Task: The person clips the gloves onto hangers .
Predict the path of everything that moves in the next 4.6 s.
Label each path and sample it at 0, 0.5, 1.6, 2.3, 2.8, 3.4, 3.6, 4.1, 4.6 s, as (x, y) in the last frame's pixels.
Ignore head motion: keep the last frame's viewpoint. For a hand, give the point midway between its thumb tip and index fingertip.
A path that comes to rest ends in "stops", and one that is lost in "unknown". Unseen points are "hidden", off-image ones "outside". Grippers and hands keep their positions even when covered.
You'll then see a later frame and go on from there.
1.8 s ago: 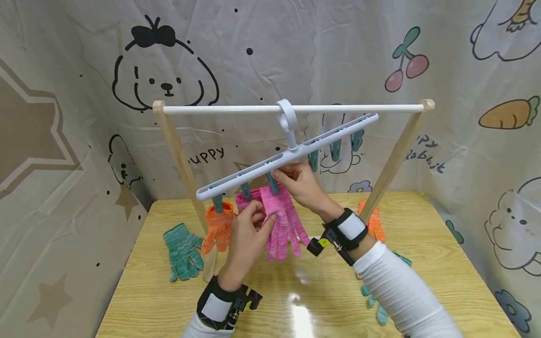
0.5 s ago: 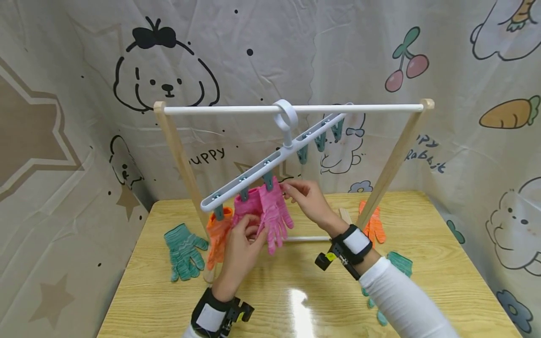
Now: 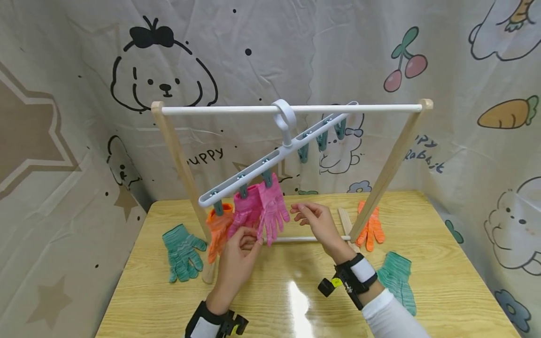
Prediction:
left hand: (256, 234) (252, 245) (251, 268) (264, 277) (281, 282) (297, 290) (301, 293) (310, 299) (313, 302)
right hand: (289, 204) (289, 226) (284, 266) (300, 271) (319, 267) (340, 264) (349, 263) (369, 261) (384, 268)

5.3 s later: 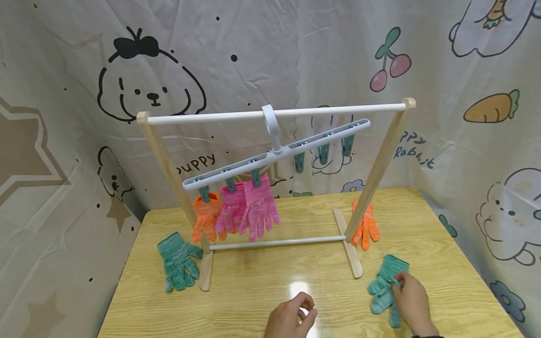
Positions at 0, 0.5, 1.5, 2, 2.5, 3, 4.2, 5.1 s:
green knit glove: (387, 285) (385, 286) (379, 272) (365, 268) (354, 258) (338, 248) (313, 224) (308, 219)
left hand: (309, 304) (307, 302) (305, 290) (297, 276) (294, 262) (295, 244) (288, 190) (291, 156)
right hand: (384, 278) (384, 277) (377, 264) (362, 261) (352, 253) (338, 244) (314, 222) (309, 215)

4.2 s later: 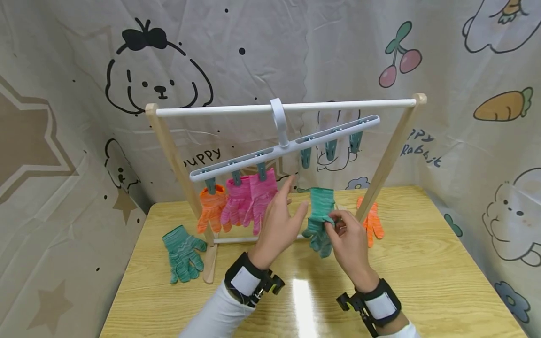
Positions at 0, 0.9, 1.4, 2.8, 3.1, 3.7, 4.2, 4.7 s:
green knit glove: (320, 220) (315, 214) (312, 213) (311, 202) (311, 199) (311, 192) stops
left hand: (294, 186) (298, 152) (304, 150) stops
right hand: (319, 218) (314, 211) (312, 211) (310, 206) (311, 205) (311, 199) stops

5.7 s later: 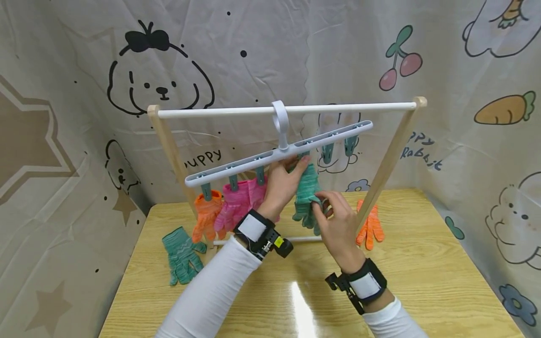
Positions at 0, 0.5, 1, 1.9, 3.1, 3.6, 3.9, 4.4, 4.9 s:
green knit glove: (307, 193) (308, 194) (308, 190) (300, 185) stops
left hand: (299, 155) (297, 164) (299, 185) (287, 210) (270, 246) (265, 260) (262, 263) (257, 264) (252, 262)
right hand: (308, 197) (308, 197) (308, 200) (308, 215) (310, 244) (307, 257) (305, 261) (304, 265) (302, 265)

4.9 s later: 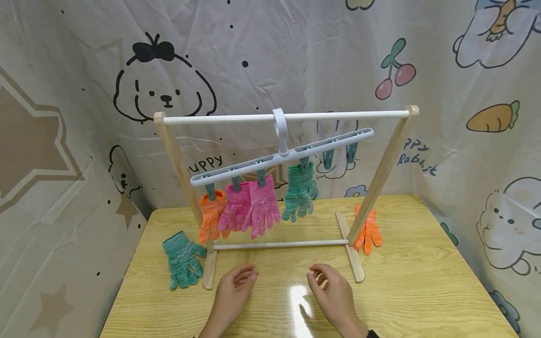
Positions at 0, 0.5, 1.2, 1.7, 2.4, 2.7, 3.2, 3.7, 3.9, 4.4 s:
green knit glove: (183, 260) (183, 260) (183, 260) (183, 260) (183, 260) (181, 253) (184, 261) (186, 276) (187, 284) (189, 287)
left hand: (252, 265) (243, 261) (232, 261) (217, 258) (201, 251) (198, 249) (186, 258) (184, 275) stops
right hand: (301, 268) (295, 267) (285, 269) (274, 273) (259, 287) (258, 286) (259, 284) stops

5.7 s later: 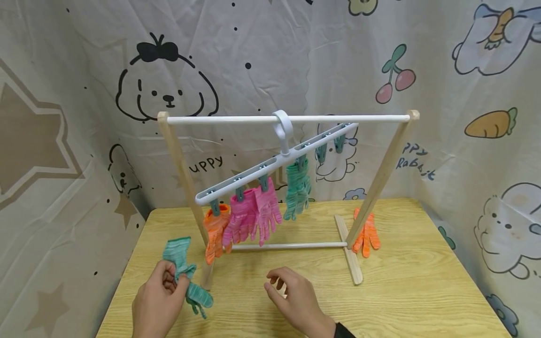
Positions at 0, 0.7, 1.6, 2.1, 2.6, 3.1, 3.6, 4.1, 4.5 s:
green knit glove: (185, 275) (204, 278) (235, 277) (255, 273) (269, 268) (282, 258) (291, 249) (298, 242) (304, 238)
left hand: (178, 271) (197, 275) (231, 274) (246, 272) (259, 267) (272, 256) (281, 248) (289, 241) (294, 236)
right hand: (260, 277) (270, 275) (284, 271) (287, 268) (295, 263) (303, 258) (307, 253) (314, 243) (319, 224)

